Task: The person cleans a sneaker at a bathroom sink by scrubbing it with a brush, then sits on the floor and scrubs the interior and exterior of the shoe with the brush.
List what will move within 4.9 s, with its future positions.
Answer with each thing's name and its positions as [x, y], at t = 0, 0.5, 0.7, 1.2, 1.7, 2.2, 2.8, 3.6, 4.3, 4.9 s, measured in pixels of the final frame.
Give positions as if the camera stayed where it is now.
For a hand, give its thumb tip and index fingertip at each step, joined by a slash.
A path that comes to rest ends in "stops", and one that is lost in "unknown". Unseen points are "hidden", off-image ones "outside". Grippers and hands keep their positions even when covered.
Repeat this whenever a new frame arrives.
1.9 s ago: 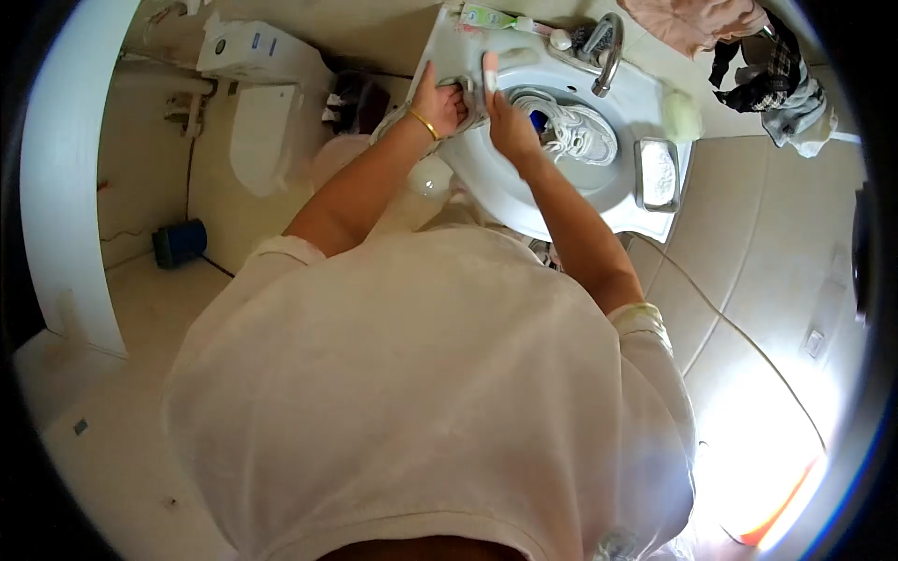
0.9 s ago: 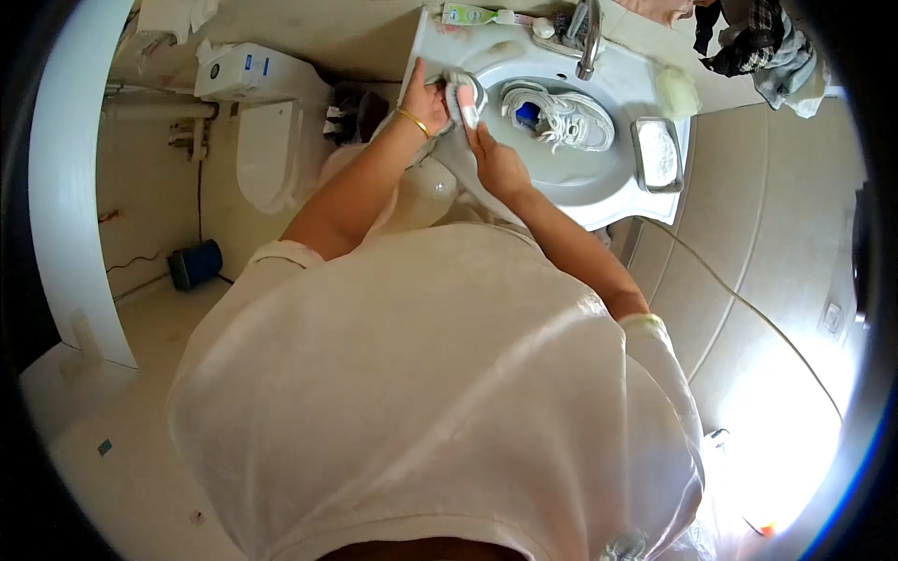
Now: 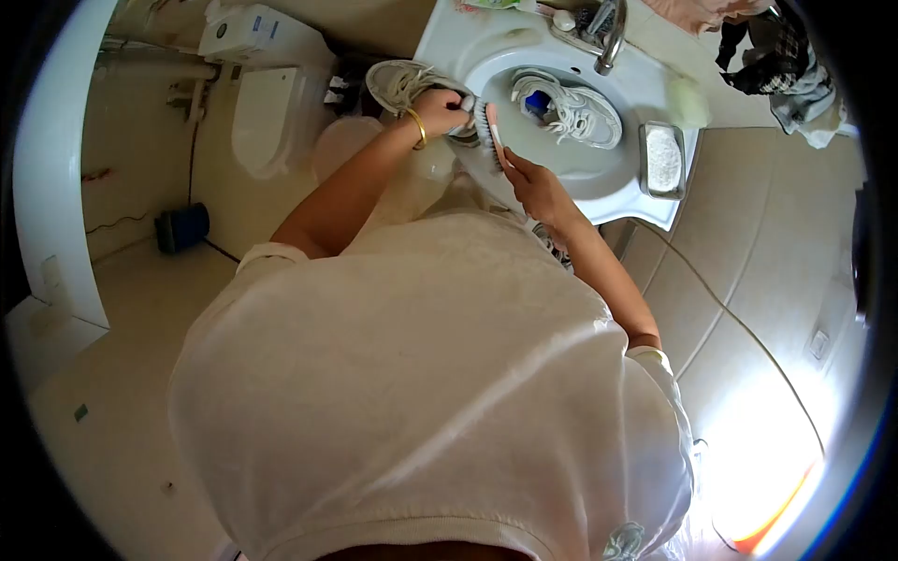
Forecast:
white and grey sneaker: [418, 93] [427, 91] [432, 89] [431, 88] [434, 102] [439, 95] [434, 95] [436, 95] [442, 94] [454, 99]
pink scrubbing brush: [495, 140] [488, 116] [469, 76] [480, 101] [517, 122] [469, 81] [481, 103] [485, 109] [470, 122] [483, 73]
left hand: [467, 117]/[461, 113] [471, 132]/[465, 127] [468, 133]/[461, 126] [459, 134]/[448, 128] [446, 135]/[444, 127] [434, 89]/[446, 89] [434, 94]/[441, 90] [435, 91]/[439, 89] [446, 76]/[457, 79] [432, 73]/[455, 71]
right hand: [509, 170]/[507, 154] [505, 137]/[501, 120] [485, 101]/[477, 83] [501, 132]/[491, 111] [522, 147]/[520, 141] [455, 114]/[480, 94] [466, 114]/[470, 120] [462, 122]/[467, 124] [503, 159]/[487, 133] [501, 115]/[488, 87]

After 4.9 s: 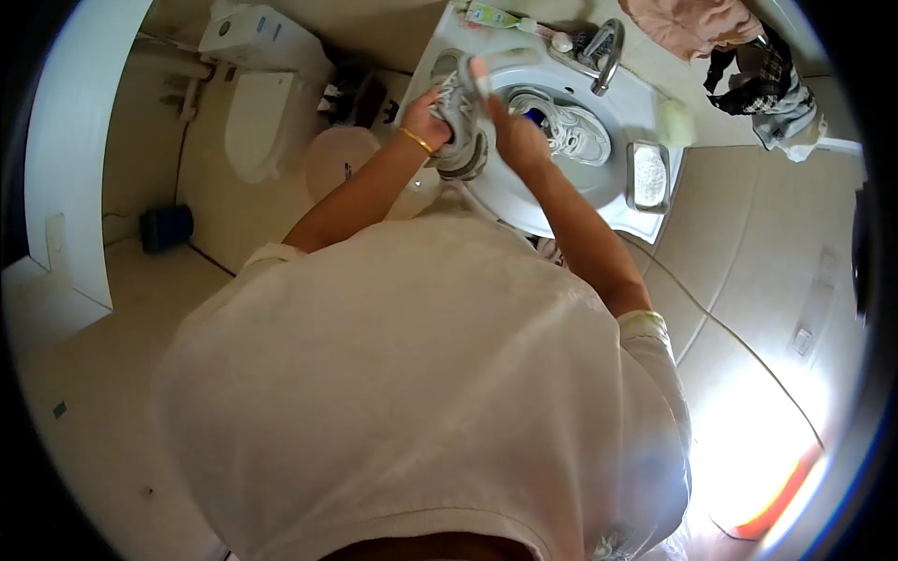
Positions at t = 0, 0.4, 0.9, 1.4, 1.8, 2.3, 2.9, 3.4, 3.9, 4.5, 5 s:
white and grey sneaker: [457, 112] [483, 103] [492, 115] [495, 96] [490, 96] [482, 92] [481, 80] [454, 64] [433, 66] [436, 83] [421, 85]
pink scrubbing brush: [485, 90] [517, 84] [650, 187] [575, 167] [515, 93] [503, 104] [513, 76] [509, 68] [517, 46] [494, 66] [513, 68]
left hand: [439, 86]/[460, 86] [455, 72]/[478, 72] [460, 80]/[491, 85] [458, 68]/[489, 68] [458, 60]/[489, 61] [456, 59]/[488, 60] [476, 74]/[495, 73] [460, 94]/[465, 91] [457, 107]/[458, 92] [444, 120]/[448, 96] [428, 126]/[435, 98]
right hand: [500, 130]/[489, 103] [532, 126]/[524, 95] [649, 196]/[648, 202] [578, 193]/[578, 176] [535, 137]/[528, 104] [527, 153]/[516, 117] [533, 128]/[521, 89] [527, 115]/[522, 80] [527, 89]/[524, 60] [516, 110]/[507, 77] [534, 107]/[523, 77]

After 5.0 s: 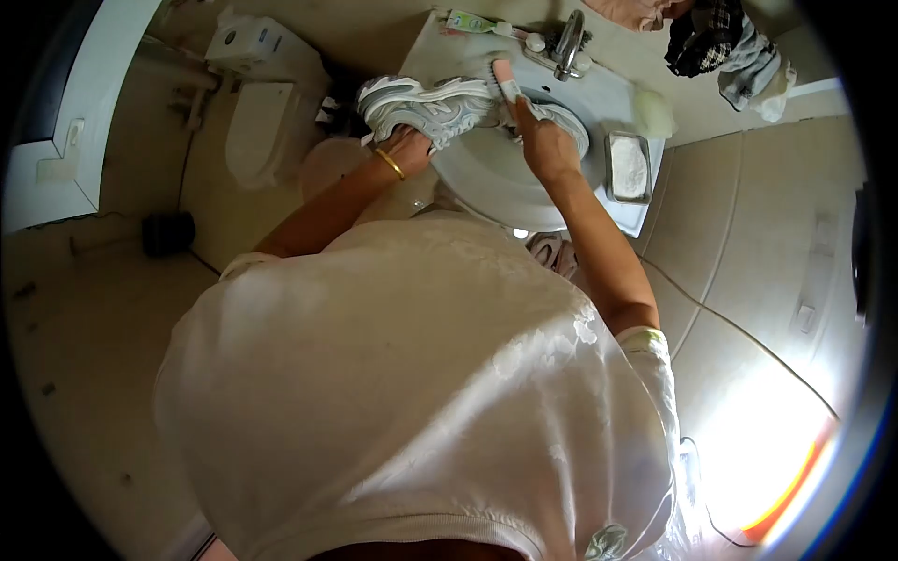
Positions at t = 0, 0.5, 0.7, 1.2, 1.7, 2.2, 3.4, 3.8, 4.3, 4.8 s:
white and grey sneaker: [428, 108] [424, 129] [413, 130] [414, 117] [435, 107] [423, 116] [420, 114] [425, 113] [425, 117] [429, 121]
pink scrubbing brush: [511, 91] [495, 131] [466, 126] [413, 118] [441, 94] [468, 87] [475, 97] [637, 177] [632, 182] [626, 209]
left hand: [434, 145]/[440, 120] [418, 169]/[427, 143] [429, 176]/[434, 149] [421, 156]/[419, 143] [425, 96]/[431, 102] [404, 91]/[423, 94] [411, 93]/[426, 100] [407, 117]/[415, 103] [408, 105]/[407, 100] [418, 101]/[411, 95]
right hand: [530, 126]/[520, 99] [531, 149]/[509, 134] [505, 147]/[478, 127] [441, 144]/[425, 123] [464, 128]/[452, 100] [480, 118]/[473, 102] [484, 124]/[486, 102] [643, 195]/[642, 199] [635, 197]/[645, 206] [640, 217]/[628, 217]

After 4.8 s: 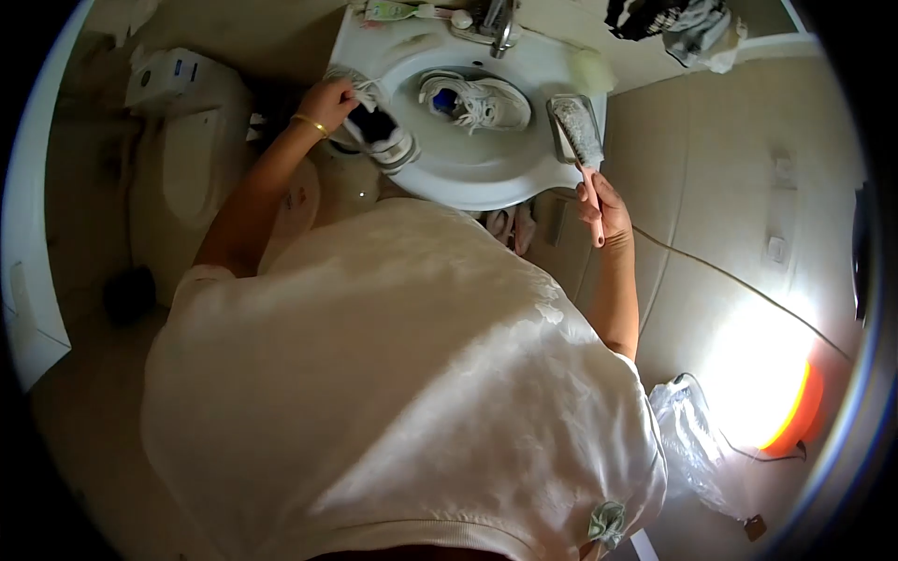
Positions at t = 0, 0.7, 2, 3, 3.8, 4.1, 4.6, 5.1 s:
white and grey sneaker: [370, 119] [375, 126] [382, 118] [356, 119] [339, 121] [344, 126] [361, 101] [302, 158]
pink scrubbing brush: [585, 171] [388, 121] [390, 104] [454, 126] hidden hidden hidden hidden
left hand: [355, 101]/[347, 97] [364, 99]/[355, 95] [368, 89]/[360, 86] [342, 102]/[332, 100] [300, 262]/[296, 262] [330, 383]/[339, 387] [380, 425]/[387, 423] [315, 412]/[321, 412]
right hand: [600, 177]/[588, 178] [414, 132]/[418, 135] [420, 87]/[430, 91] [507, 129]/[502, 134] [372, 120]/[364, 112] [353, 121]/[366, 105] [373, 94]/[392, 86] [338, 161]/[355, 181]

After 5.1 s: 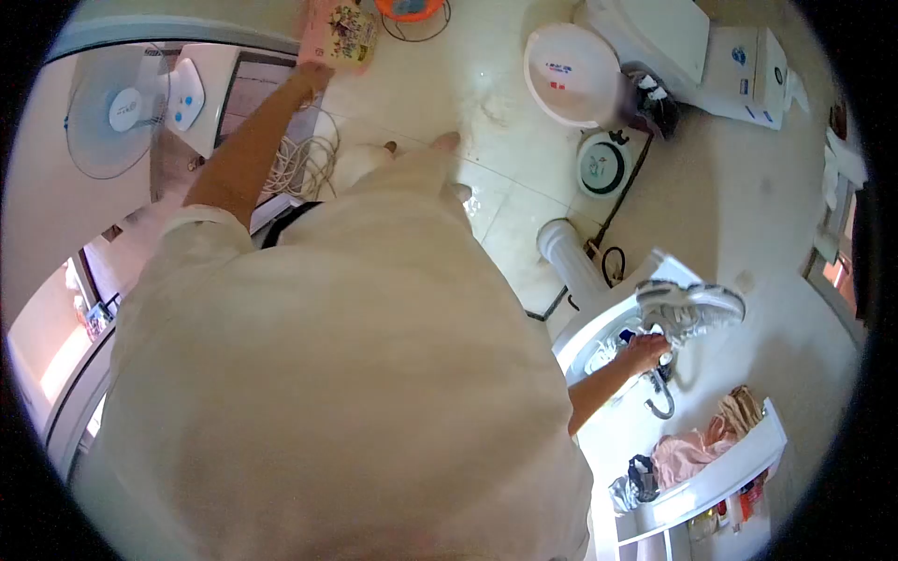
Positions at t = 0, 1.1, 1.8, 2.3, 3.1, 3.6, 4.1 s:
white and grey sneaker: [688, 310] [500, 101] [504, 121] [495, 139] [482, 143] [489, 139] [489, 133]
pink scrubbing brush: hidden [512, 121] [508, 128] [495, 158] [464, 174] [497, 154] [492, 155]
left hand: [334, 69]/[329, 76] [501, 79]/[513, 96] [515, 100]/[525, 120] [508, 120]/[519, 135] [503, 125]/[513, 141] [504, 119]/[514, 133] [505, 115]/[508, 133]
right hand: [671, 339]/[654, 339] [514, 135]/[518, 130] [506, 132]/[509, 138] [495, 162]/[497, 166] [462, 186]/[466, 189] [497, 155]/[501, 160] [492, 166]/[494, 164]

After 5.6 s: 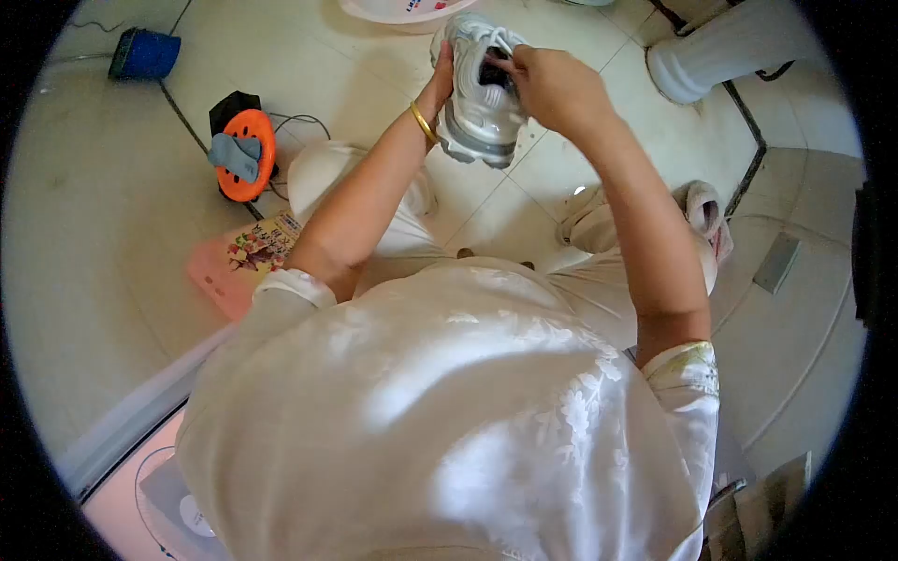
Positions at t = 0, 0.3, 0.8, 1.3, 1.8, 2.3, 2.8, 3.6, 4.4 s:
white and grey sneaker: [480, 90] [480, 91] [481, 84] [470, 86] [469, 80] [506, 98] [529, 107] [516, 83] [490, 121]
pink scrubbing brush: [502, 65] [506, 64] [520, 80] [531, 102] [593, 58] [547, 33] [548, 46] [583, 88] [570, 91]
left hand: [438, 35]/[500, 51] [451, 37]/[507, 59] [446, 33]/[498, 54] [431, 43]/[482, 57] [422, 41]/[477, 46] [444, 42]/[429, 36] [521, 81]/[523, 59] [512, 73]/[506, 65] [502, 115]/[510, 99]
right hand: [512, 65]/[526, 77] [519, 71]/[532, 81] [545, 83]/[553, 91] [567, 112]/[563, 107] [558, 87]/[567, 105] [523, 74]/[525, 67] [531, 89]/[533, 81] [534, 115]/[548, 126] [546, 129]/[554, 127]

